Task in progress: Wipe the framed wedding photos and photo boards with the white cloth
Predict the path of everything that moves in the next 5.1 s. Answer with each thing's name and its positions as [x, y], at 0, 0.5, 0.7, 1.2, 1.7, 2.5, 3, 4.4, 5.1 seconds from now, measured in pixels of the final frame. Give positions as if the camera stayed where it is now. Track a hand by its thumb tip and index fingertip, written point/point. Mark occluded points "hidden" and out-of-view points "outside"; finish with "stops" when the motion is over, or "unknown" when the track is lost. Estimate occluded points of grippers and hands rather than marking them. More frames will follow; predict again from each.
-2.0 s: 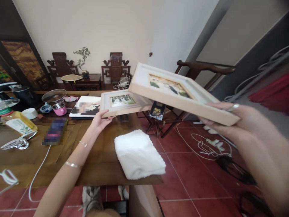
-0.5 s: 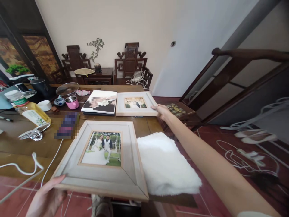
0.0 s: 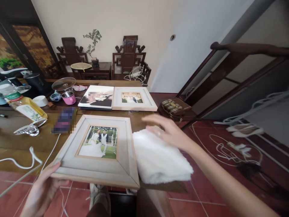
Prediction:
framed garden wedding photo: [99, 142] [106, 140] [109, 139] [117, 138] stops
fluffy white cloth: [160, 157] [187, 137] [151, 130] [140, 134] [161, 107] [142, 120] [146, 150] [140, 119] [139, 125]
right hand: [148, 127]/[143, 119] [193, 153]/[191, 147] [164, 147]/[159, 138] [151, 151]/[138, 145] [157, 126]/[145, 120] [137, 131]/[130, 125] [151, 172]/[133, 163] [148, 132]/[131, 126] [146, 141]/[132, 132]

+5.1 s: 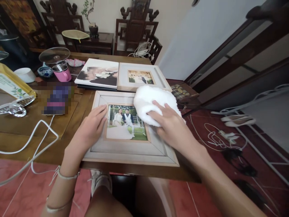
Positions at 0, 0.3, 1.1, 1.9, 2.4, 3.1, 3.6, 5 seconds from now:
fluffy white cloth: [156, 107] [161, 131] [155, 115] [151, 96] [155, 144] [152, 124] [152, 118] [154, 108]
right hand: [163, 126]/[144, 116] [174, 157]/[146, 148] [159, 135]/[140, 126] [150, 112]/[137, 101] [177, 167]/[140, 162] [162, 146]/[137, 140] [158, 138]/[137, 130] [164, 127]/[139, 120]

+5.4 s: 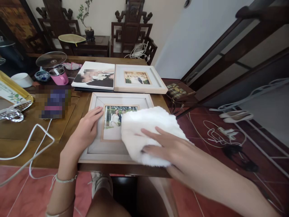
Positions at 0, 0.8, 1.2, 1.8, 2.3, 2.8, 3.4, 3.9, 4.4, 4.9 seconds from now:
fluffy white cloth: [154, 134] [151, 112] [150, 103] [146, 125] [148, 118] [144, 123] [149, 158] [147, 98] [134, 159] [136, 98]

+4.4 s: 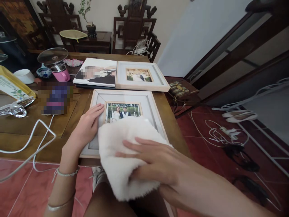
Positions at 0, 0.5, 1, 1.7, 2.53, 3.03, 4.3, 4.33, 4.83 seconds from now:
fluffy white cloth: [135, 154] [137, 95] [137, 137] [136, 132] [118, 104] [150, 125] [172, 137] [174, 144] [161, 100]
left hand: [99, 116]/[106, 108] [99, 116]/[106, 108] [99, 116]/[107, 108] [100, 116]/[107, 108] [98, 111]/[99, 96] [104, 116]/[107, 106] stops
right hand: [158, 167]/[122, 171] [142, 113]/[121, 106] [150, 158]/[120, 153] [138, 154]/[116, 154] [115, 120]/[102, 118] [142, 145]/[126, 140] [181, 154]/[154, 154] [183, 160]/[158, 162] [174, 116]/[152, 113]

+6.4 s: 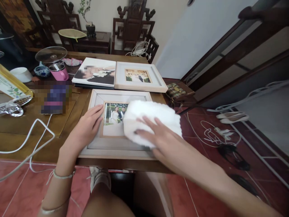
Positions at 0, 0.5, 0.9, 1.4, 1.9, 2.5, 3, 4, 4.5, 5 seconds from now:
fluffy white cloth: [152, 122] [150, 107] [155, 147] [146, 101] [151, 151] [146, 109] [147, 113] [140, 95] [141, 158] [132, 95]
right hand: [156, 141]/[134, 132] [148, 124]/[134, 116] [164, 167]/[134, 157] [142, 115]/[130, 105] [150, 172]/[124, 159] [147, 127]/[128, 121] [150, 129]/[128, 121] [141, 112]/[122, 107] [139, 187]/[120, 183] [134, 112]/[114, 108]

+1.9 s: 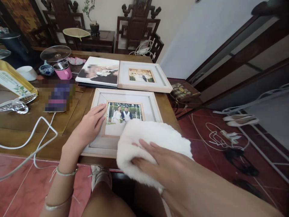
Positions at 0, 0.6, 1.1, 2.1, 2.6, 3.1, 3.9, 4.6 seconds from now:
fluffy white cloth: [154, 152] [150, 109] [150, 113] [143, 95] [143, 158] [135, 95] [137, 110] [172, 134]
right hand: [153, 173]/[126, 159] [150, 127]/[131, 121] [154, 130]/[131, 121] [144, 112]/[125, 107] [141, 188]/[121, 183] [137, 112]/[117, 108] [135, 130]/[116, 122] [166, 151]/[151, 156]

